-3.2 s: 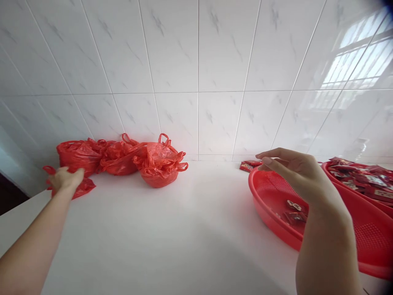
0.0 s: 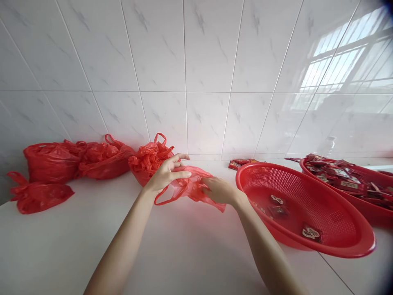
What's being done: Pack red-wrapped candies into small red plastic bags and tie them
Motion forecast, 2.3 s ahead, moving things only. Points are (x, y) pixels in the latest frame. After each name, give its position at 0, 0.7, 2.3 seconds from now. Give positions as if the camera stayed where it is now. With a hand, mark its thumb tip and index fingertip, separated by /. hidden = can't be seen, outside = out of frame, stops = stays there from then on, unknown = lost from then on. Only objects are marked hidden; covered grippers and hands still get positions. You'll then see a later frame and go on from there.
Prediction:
small red plastic bag: (194, 184) (196, 188) (193, 197)
left hand: (191, 173)/(192, 162) (173, 193)/(180, 180) (171, 202)/(174, 197)
right hand: (204, 188)/(204, 192) (212, 199)/(215, 192) (216, 203)/(213, 199)

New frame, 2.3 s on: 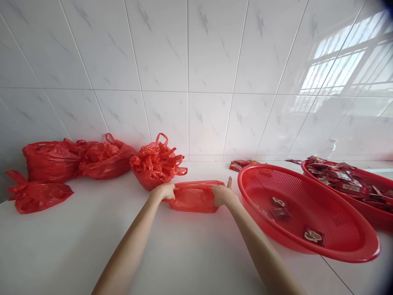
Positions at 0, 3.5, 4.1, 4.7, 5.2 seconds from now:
small red plastic bag: (195, 197) (205, 200) (207, 200) (204, 204) (199, 202)
handful of red-wrapped candies: (286, 216) (264, 195) (278, 201) (226, 187) (204, 200)
left hand: (172, 203)/(176, 197) (192, 190)/(190, 181) (194, 191)/(194, 181) (198, 201)/(195, 203) (186, 211)/(184, 208)
right hand: (217, 205)/(215, 200) (259, 200)/(254, 194) (270, 203)/(265, 198) (218, 186)/(215, 179) (200, 200)/(205, 190)

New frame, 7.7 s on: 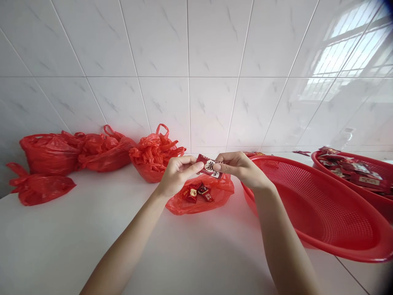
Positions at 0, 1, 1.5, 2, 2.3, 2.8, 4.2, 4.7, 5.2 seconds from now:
dark red candy with white emblem: (209, 166) (209, 162) (210, 172) (207, 191) (217, 191) (218, 189) (217, 189) stops
left hand: (204, 163)/(201, 173) (203, 161)/(204, 168) (198, 184)/(193, 191) (203, 205)/(207, 184) (206, 199)/(208, 188) (199, 193)/(203, 191) (191, 190)/(196, 190) unknown
right hand: (214, 166)/(219, 175) (215, 165)/(214, 172) (210, 174)/(227, 177) (212, 190)/(218, 193) (224, 190)/(225, 194) stops

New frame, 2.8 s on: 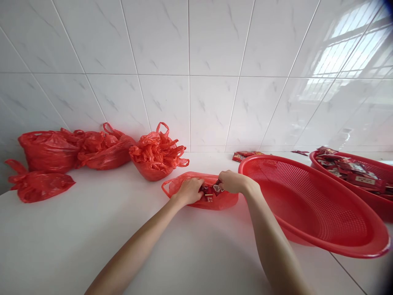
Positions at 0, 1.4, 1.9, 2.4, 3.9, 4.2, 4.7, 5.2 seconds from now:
left hand: (199, 191)/(203, 190) (191, 188)/(196, 189) unknown
right hand: (224, 186)/(225, 191) (224, 186)/(225, 190) (223, 187)/(225, 191) (222, 186)/(223, 191) (215, 161)/(214, 168) (212, 171)/(216, 178) (214, 164)/(218, 173) (214, 166)/(217, 176)

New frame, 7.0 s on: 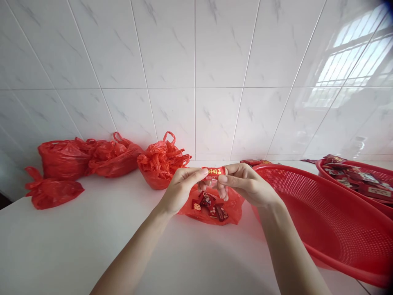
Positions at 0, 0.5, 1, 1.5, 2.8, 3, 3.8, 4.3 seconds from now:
small red plastic bag: (210, 207) (210, 207) (210, 207) (204, 205) (209, 226) (209, 230) (212, 231) (213, 237)
handful of red-wrapped candies: (210, 207) (210, 207) (210, 207) (210, 207) (212, 237) (213, 243) (213, 246) (221, 242)
bright red candy with gold lettering: (214, 172) (215, 172) (207, 179) hidden hidden hidden hidden hidden
left hand: (208, 169)/(210, 187) (210, 170)/(207, 182) (203, 177)/(206, 179) (188, 186)/(193, 187) (173, 217)/(187, 202) (167, 201)/(179, 191) (173, 205)/(182, 186) (181, 217)/(180, 186)
right hand: (220, 180)/(223, 190) (220, 182)/(221, 190) (214, 183)/(224, 194) (216, 191)/(210, 185) (245, 224)/(243, 224) (241, 217)/(243, 216) (248, 213)/(244, 211) (245, 234)/(240, 231)

